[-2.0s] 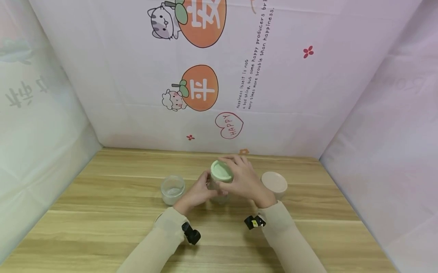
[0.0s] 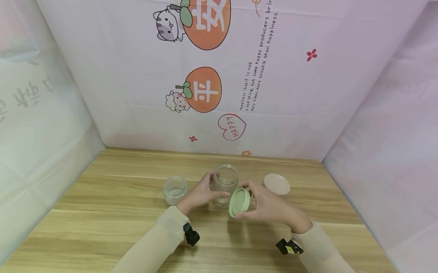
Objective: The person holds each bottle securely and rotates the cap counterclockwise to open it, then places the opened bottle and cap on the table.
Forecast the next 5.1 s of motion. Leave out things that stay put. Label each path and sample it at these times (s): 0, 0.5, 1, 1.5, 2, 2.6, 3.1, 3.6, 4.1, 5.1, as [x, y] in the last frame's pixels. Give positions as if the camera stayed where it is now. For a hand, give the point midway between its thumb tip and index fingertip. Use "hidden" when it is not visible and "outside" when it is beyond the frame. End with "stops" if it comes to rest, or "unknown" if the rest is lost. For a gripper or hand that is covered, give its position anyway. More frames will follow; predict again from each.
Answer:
green jar lid: [240, 202] [234, 223] [231, 226] [226, 230] [229, 230] [223, 225] stops
left hand: [227, 183] [227, 182] [227, 183] [228, 183] [228, 183] [227, 174] [237, 173] [262, 182] [272, 188] [276, 193]
right hand: [241, 202] [237, 220] [235, 223] [230, 228] [230, 226] [241, 203] [254, 188] [269, 181] [276, 180] [276, 180]

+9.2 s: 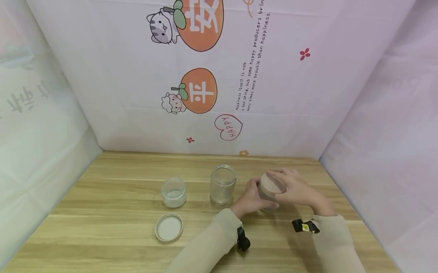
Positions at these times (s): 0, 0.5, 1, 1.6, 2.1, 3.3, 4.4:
right hand: [275, 184] [267, 184] [269, 177] [273, 178] [273, 180] [271, 179] [276, 179]

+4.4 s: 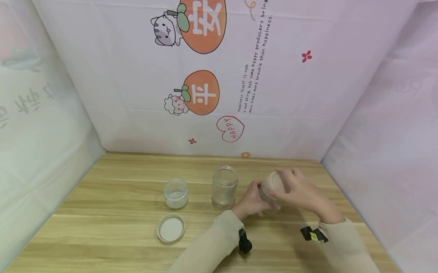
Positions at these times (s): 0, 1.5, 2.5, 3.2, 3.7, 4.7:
beige jar lid: [278, 183] [290, 214] [284, 231] stops
left hand: [276, 194] [275, 194] [275, 194] [276, 194] [272, 195] [244, 212]
right hand: [277, 180] [294, 214] [289, 229] [285, 223] [285, 215] [291, 209]

